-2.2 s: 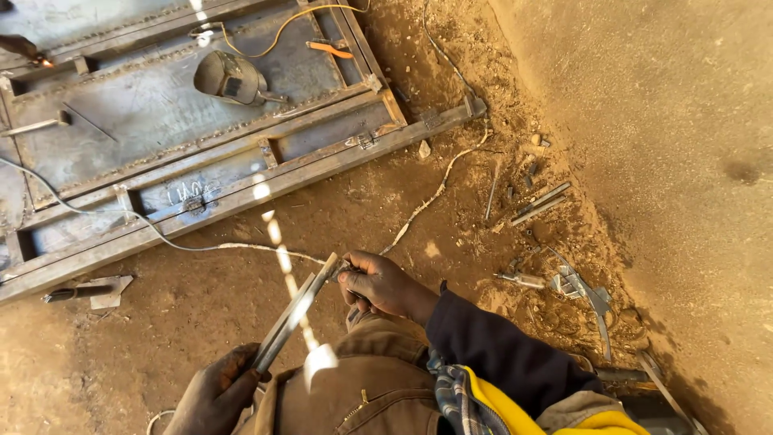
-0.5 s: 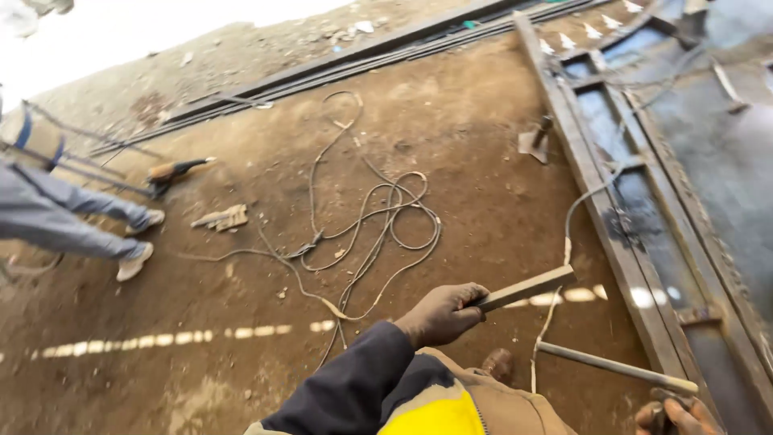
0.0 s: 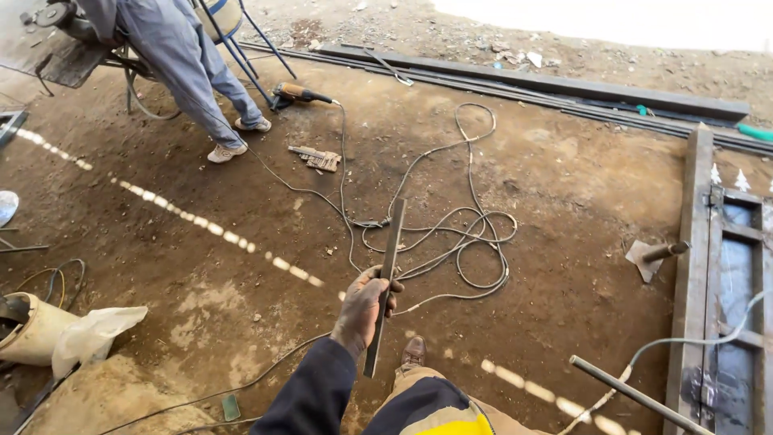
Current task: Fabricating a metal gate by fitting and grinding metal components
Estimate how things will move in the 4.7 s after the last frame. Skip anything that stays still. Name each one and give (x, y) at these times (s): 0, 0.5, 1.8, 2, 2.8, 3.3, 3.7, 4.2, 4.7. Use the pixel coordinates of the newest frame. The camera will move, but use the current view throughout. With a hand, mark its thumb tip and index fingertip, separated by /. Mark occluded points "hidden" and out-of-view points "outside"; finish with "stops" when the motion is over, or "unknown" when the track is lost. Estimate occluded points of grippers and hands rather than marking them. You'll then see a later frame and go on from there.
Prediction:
square metal tube: (385, 288) (281, 278) (256, 146) (236, 135) (223, 92) (255, 33) (270, 4) (298, 29) (354, 121)
metal bolt rod with latch plate: (587, 375) (528, 270) (390, 115) (366, 110) (332, 77) (369, 47) (371, 36) (370, 93) (442, 128)
left hand: (387, 282)/(394, 274) (280, 272)/(286, 262) (256, 145)/(263, 144) (232, 140)/(240, 139) (219, 95)/(227, 95) (252, 32)/(260, 37) (266, 4)/(273, 8) (286, 31)/(293, 36) (347, 122)/(352, 123)

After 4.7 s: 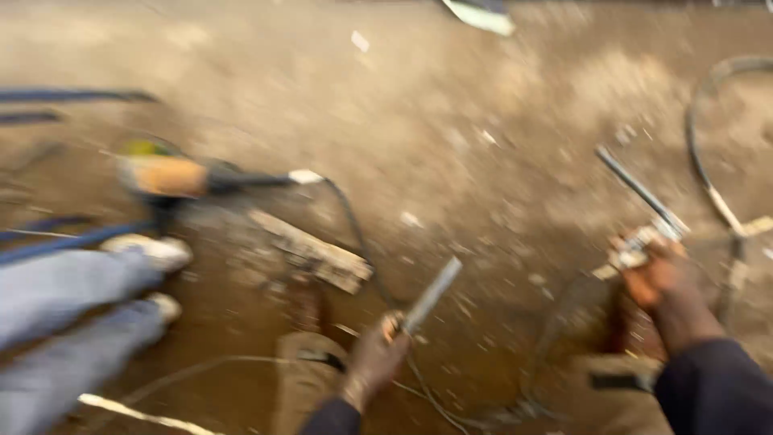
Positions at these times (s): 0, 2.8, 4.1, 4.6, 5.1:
square metal tube: (419, 312) (526, 412) (524, 197) (534, 198) (534, 198)
metal bolt rod with latch plate: (643, 193) (634, 242) stops
scored wooden block: (314, 253) (338, 264) (515, 188) stops
orange angle grinder: (179, 176) (179, 176) (179, 176) (179, 176) (216, 154)
left hand: (407, 335)/(418, 322) (321, 243)/(292, 249) (380, 308)/(374, 300) (311, 251)/(296, 237) (261, 149)/(248, 155)
right hand: (650, 241)/(648, 236) outside/(544, 426) (544, 204)/(544, 191) (530, 260)/(536, 233) unknown

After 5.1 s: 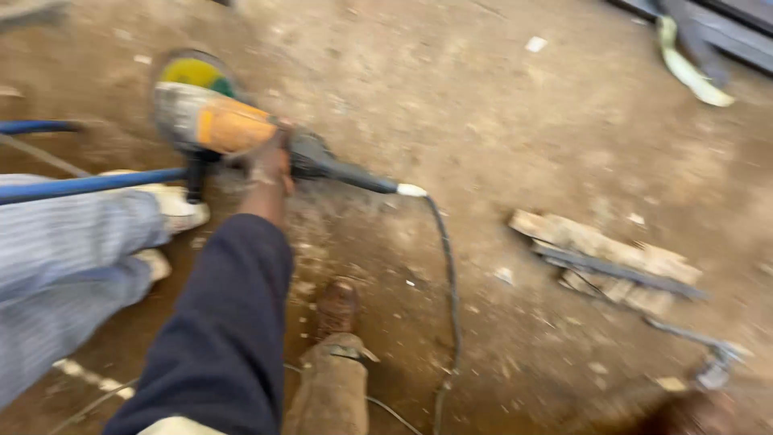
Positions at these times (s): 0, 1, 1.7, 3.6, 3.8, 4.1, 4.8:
orange angle grinder: (236, 128) (375, 265) (417, 334) outside outside (560, 429) (555, 423)
left hand: (297, 135)/(274, 134) (295, 273)/(318, 264) outside outside outside outside outside

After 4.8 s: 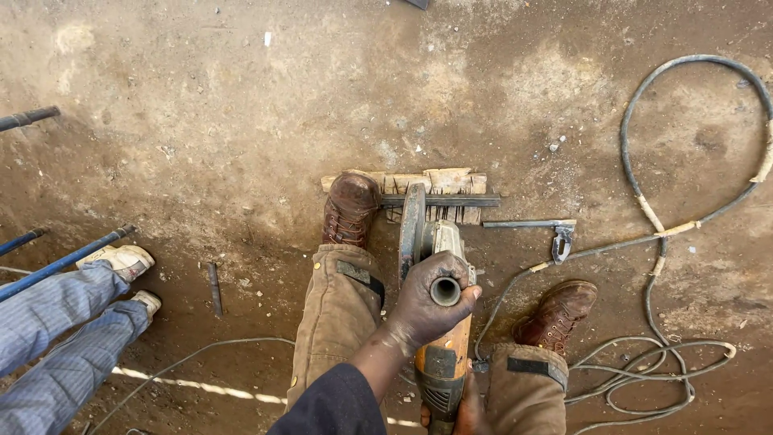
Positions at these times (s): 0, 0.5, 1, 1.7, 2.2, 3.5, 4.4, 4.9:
square metal tube: (440, 201) (440, 201) (440, 201) (440, 201) (440, 201) hidden (539, 229) (557, 180)
orange angle grinder: (443, 329) (448, 327) (451, 314) (455, 312) (454, 298) (490, 284) (528, 301) (548, 321)
left hand: (477, 288)/(461, 289) (487, 289)/(469, 281) (481, 274)/(470, 275) (483, 265)/(472, 267) (470, 252)/(456, 254) (533, 220)/(540, 245) (520, 214)/(514, 232) (555, 242)/(535, 258)
right hand: (473, 365)/(423, 386) (476, 357)/(427, 381) (478, 351)/(431, 374) (481, 340)/(437, 371) (475, 344)/(427, 367) (479, 343)/(445, 334) (557, 250)/(543, 233) (564, 202)/(574, 177)

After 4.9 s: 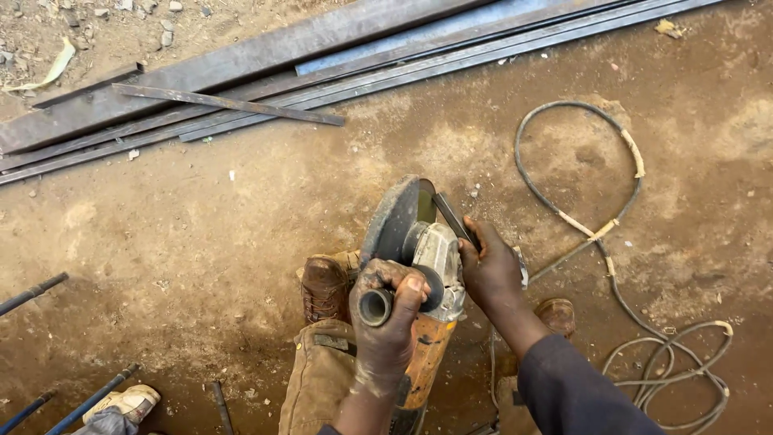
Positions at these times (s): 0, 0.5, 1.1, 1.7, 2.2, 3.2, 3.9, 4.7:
left hand: (414, 275)/(406, 290) (417, 276)/(408, 289) (418, 270)/(406, 283) (428, 276)/(415, 287) (431, 277)/(415, 288) (425, 274)/(410, 283) stops
right hand: (460, 241)/(464, 220) (473, 230)/(467, 232) (462, 235)/(464, 231) (471, 227)/(469, 238) (466, 227)/(472, 224) (467, 230)/(464, 231) (469, 233)/(465, 233) (469, 226)/(460, 241)

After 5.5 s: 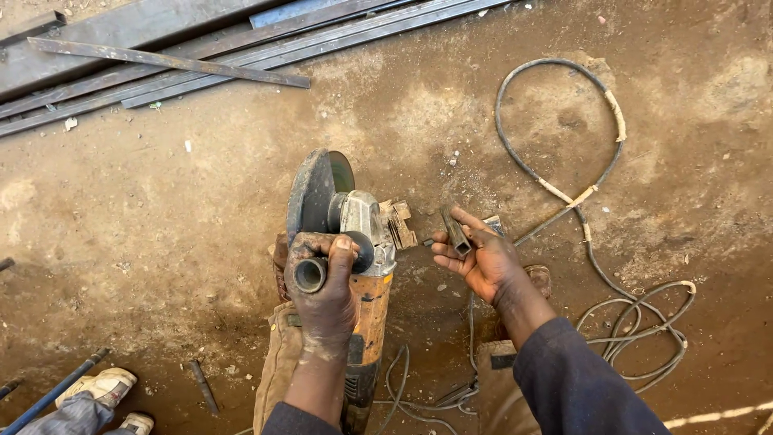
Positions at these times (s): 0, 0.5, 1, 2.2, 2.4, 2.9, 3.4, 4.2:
square metal tube: (455, 232) (446, 326) (425, 391) (433, 372) (470, 288) (446, 194) stops
orange angle grinder: (368, 300) (365, 300) (378, 297) (398, 311) (398, 311) (412, 306) stops
left hand: (342, 237)/(334, 257) (315, 242)/(312, 262) (311, 243)/(307, 254) (354, 251)/(349, 259) (369, 254)/(359, 266) (404, 252)/(393, 262) (404, 247)/(390, 256) (403, 252)/(384, 259)
right hand: (462, 229)/(452, 213) (426, 303)/(428, 307) (422, 378)/(381, 386) (430, 358)/(432, 360) (462, 286)/(458, 280) (453, 209)/(452, 192) (458, 211)/(452, 193) (449, 214)/(449, 188)

